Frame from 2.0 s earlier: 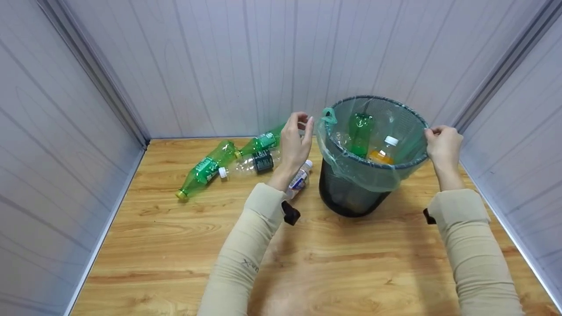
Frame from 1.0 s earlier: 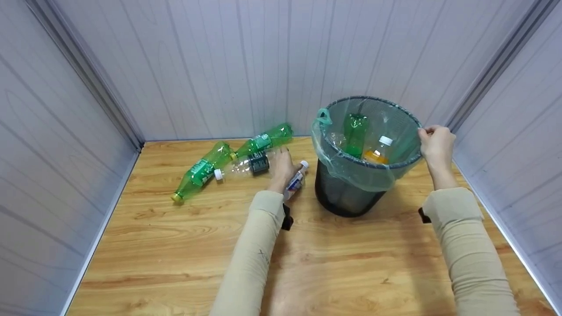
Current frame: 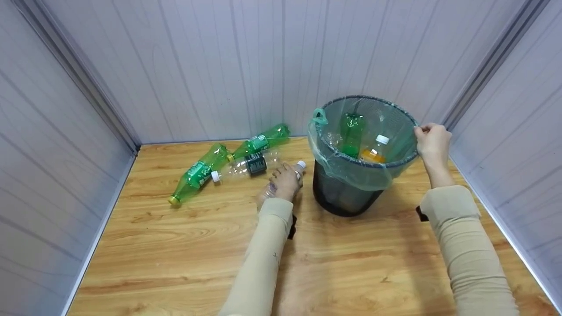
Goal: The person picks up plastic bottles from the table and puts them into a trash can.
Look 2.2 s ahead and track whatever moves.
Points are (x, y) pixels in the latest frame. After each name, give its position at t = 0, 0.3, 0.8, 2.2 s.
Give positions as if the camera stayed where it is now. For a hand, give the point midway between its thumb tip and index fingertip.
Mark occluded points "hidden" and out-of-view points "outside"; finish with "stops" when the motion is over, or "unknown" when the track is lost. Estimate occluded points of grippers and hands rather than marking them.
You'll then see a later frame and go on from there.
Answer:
clear bottle with purple and white label: (281, 183) (281, 182) (285, 179) (277, 132)
left hand: (289, 170) (288, 172) (291, 172) (277, 131)

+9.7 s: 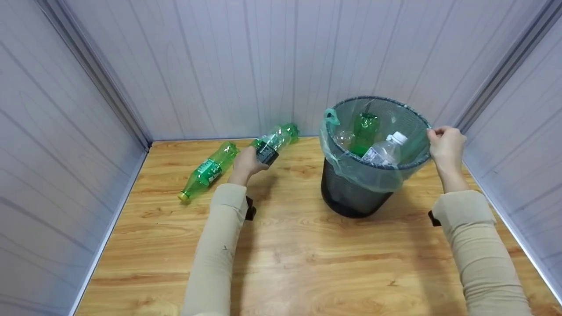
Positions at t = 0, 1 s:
clear bottle with dark green label: (263, 157) (290, 115)
left hand: (260, 160) (285, 117)

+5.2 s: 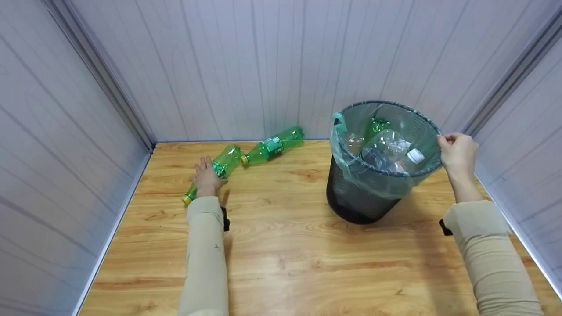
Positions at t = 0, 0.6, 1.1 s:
left hand: (214, 166) (213, 175) (212, 186)

